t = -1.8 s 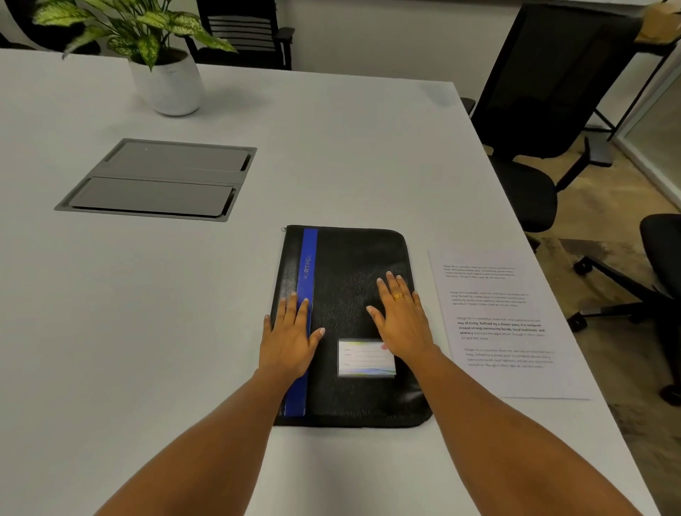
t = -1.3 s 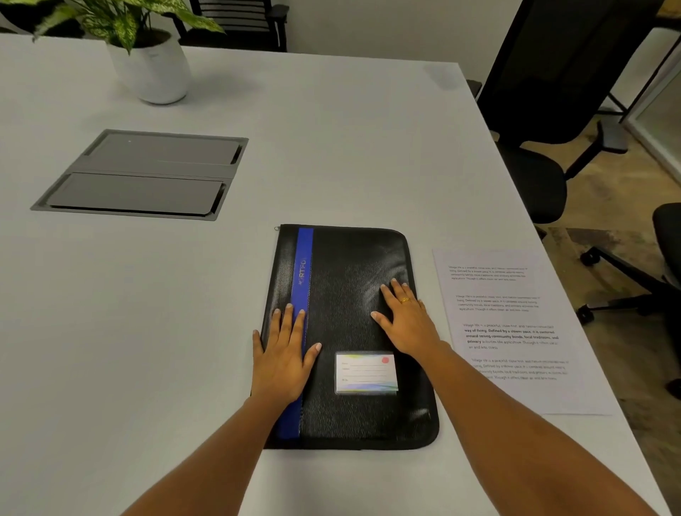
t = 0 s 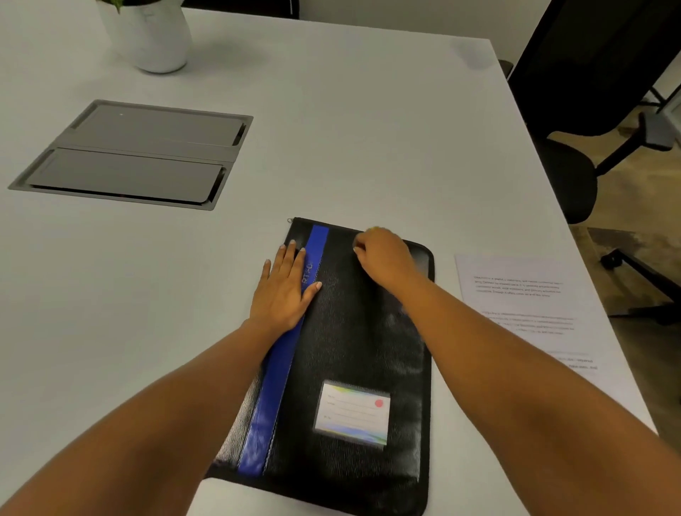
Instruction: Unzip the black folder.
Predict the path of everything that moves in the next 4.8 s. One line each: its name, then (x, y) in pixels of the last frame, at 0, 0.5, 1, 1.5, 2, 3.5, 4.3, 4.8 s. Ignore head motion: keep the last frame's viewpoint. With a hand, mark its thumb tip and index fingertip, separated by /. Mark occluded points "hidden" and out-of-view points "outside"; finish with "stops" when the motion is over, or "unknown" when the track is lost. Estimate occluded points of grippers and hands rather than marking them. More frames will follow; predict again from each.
black zip folder with blue stripe: (338, 351) (344, 340) (343, 336) (345, 336) (345, 335) (347, 334) stops
right hand: (357, 243)/(356, 246) (290, 215)/(303, 217) (294, 215)/(292, 213) (310, 217)/(312, 213) (315, 220)/(319, 216) (364, 227)/(366, 228) (367, 226)/(365, 226) (367, 223)/(365, 221)

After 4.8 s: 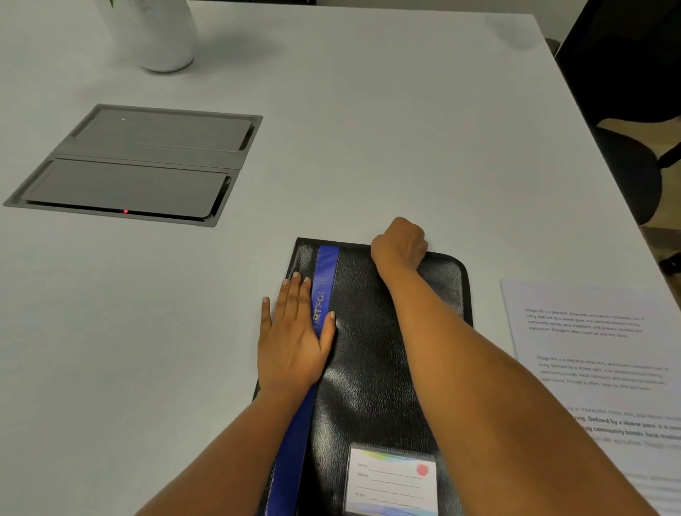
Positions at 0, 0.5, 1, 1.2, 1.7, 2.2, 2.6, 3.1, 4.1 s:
left hand: (330, 310)/(303, 274) (329, 309)/(304, 273) (329, 309)/(302, 272) (329, 310)/(303, 273) (329, 310)/(304, 274) (327, 310)/(301, 275) (327, 310)/(302, 274) (376, 330)/(357, 290) (373, 328)/(352, 290)
right hand: (392, 240)/(389, 238) (410, 246)/(411, 243) (454, 248)/(452, 248) (453, 247)/(445, 247) (469, 267)/(458, 262) (484, 300)/(477, 307) (491, 318)/(482, 320) (484, 309)/(476, 305) (478, 330)/(478, 337)

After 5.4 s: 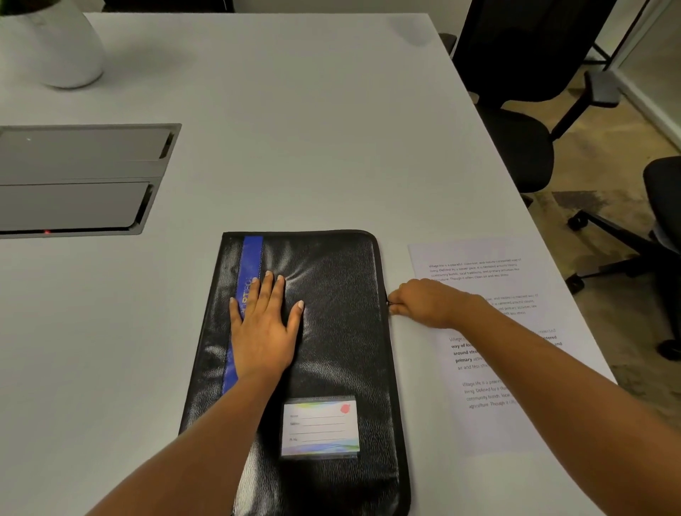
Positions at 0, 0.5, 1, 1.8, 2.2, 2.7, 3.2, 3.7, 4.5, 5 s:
left hand: (298, 299)/(277, 271) (298, 300)/(276, 272) (298, 300)/(276, 272) (324, 330)/(302, 295) (324, 328)/(302, 295) (325, 330)/(304, 295) (323, 328)/(305, 295) (322, 326)/(302, 295) (322, 327)/(304, 295) (341, 348)/(309, 309)
right hand: (387, 307)/(401, 317) (388, 305)/(398, 315) (389, 325)/(405, 336) (392, 320)/(400, 336) (395, 324)/(403, 345) (397, 326)/(401, 337) (402, 331)/(394, 325) (402, 333)/(396, 332) (397, 327)/(396, 328) (399, 331)/(395, 338)

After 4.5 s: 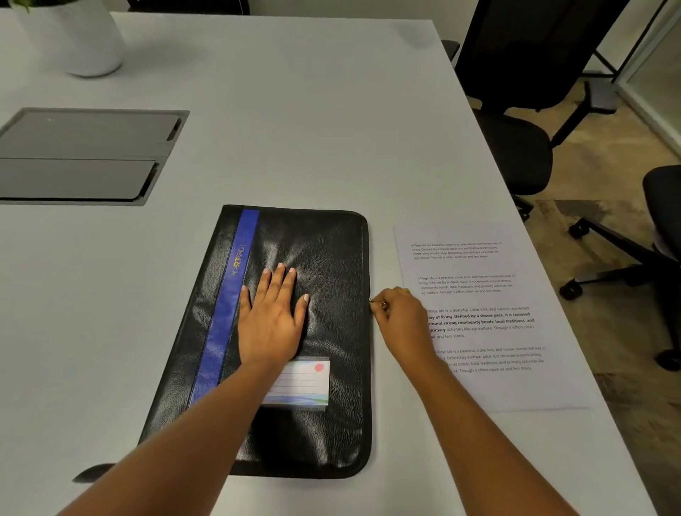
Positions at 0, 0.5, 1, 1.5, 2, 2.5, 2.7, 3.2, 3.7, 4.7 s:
left hand: (304, 293)/(290, 265) (320, 313)/(293, 277) (319, 308)/(292, 276) (318, 308)/(292, 275) (318, 309)/(292, 276) (318, 308)/(291, 277) (318, 308)/(291, 277) (318, 308)/(291, 276) (318, 308)/(291, 276) (326, 354)/(295, 302)
right hand: (375, 298)/(375, 300) (377, 302)/(374, 310) (376, 303)/(378, 318) (375, 304)/(374, 318) (385, 296)/(384, 308) (382, 307)/(382, 326) (376, 326)/(384, 342) (375, 331)/(387, 348) (376, 345)/(390, 363) (375, 357)/(377, 365)

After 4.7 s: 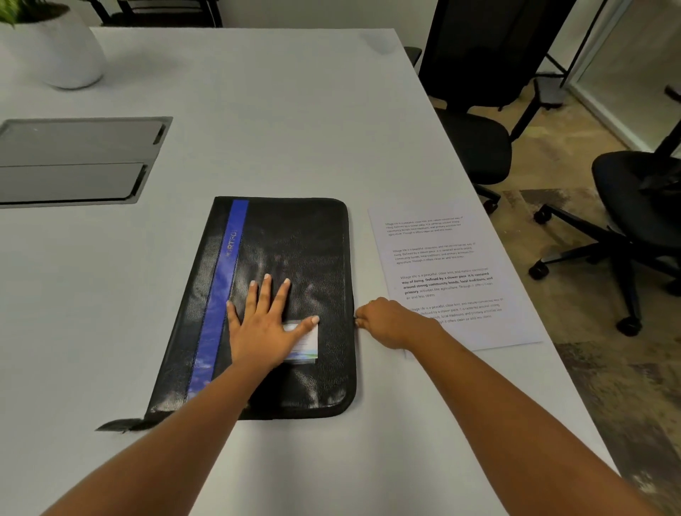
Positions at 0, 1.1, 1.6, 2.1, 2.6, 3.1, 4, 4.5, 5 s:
left hand: (313, 316)/(284, 276) (315, 328)/(280, 287) (317, 330)/(282, 288) (301, 381)/(276, 313) (314, 413)/(285, 323) (313, 409)/(286, 324) (320, 403)/(285, 332) (321, 399)/(286, 331) (323, 397)/(288, 331)
right hand: (357, 318)/(359, 326) (359, 339)/(374, 358) (360, 363)/(367, 373) (359, 358)/(360, 366) (383, 342)/(375, 346) (381, 373)/(393, 399) (376, 383)/(381, 388) (361, 403)/(370, 406) (348, 412)/(357, 412)

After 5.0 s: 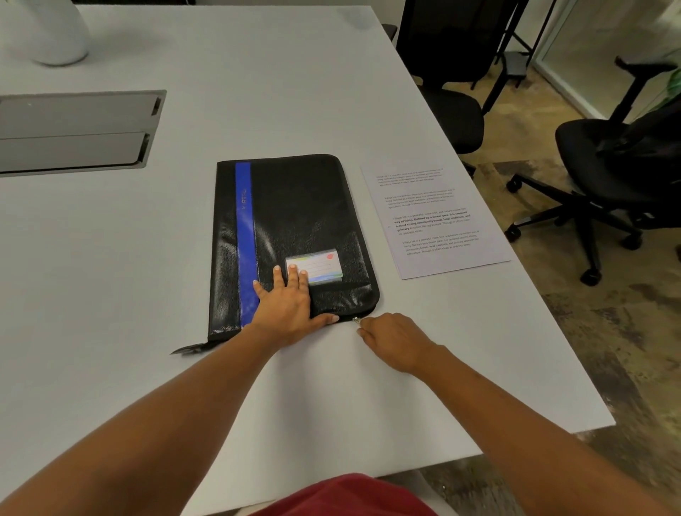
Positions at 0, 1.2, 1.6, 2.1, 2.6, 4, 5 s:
left hand: (336, 312)/(301, 266) (363, 318)/(361, 335) (352, 319)/(358, 339) (349, 315)/(343, 330) (348, 318)/(339, 331) (351, 318)/(344, 329) (345, 318)/(337, 328)
right hand: (359, 320)/(365, 324) (366, 326)/(362, 329) (372, 312)/(362, 299) (370, 301)/(346, 279) (374, 302)/(346, 279) (358, 308)/(344, 279) (363, 312)/(347, 277)

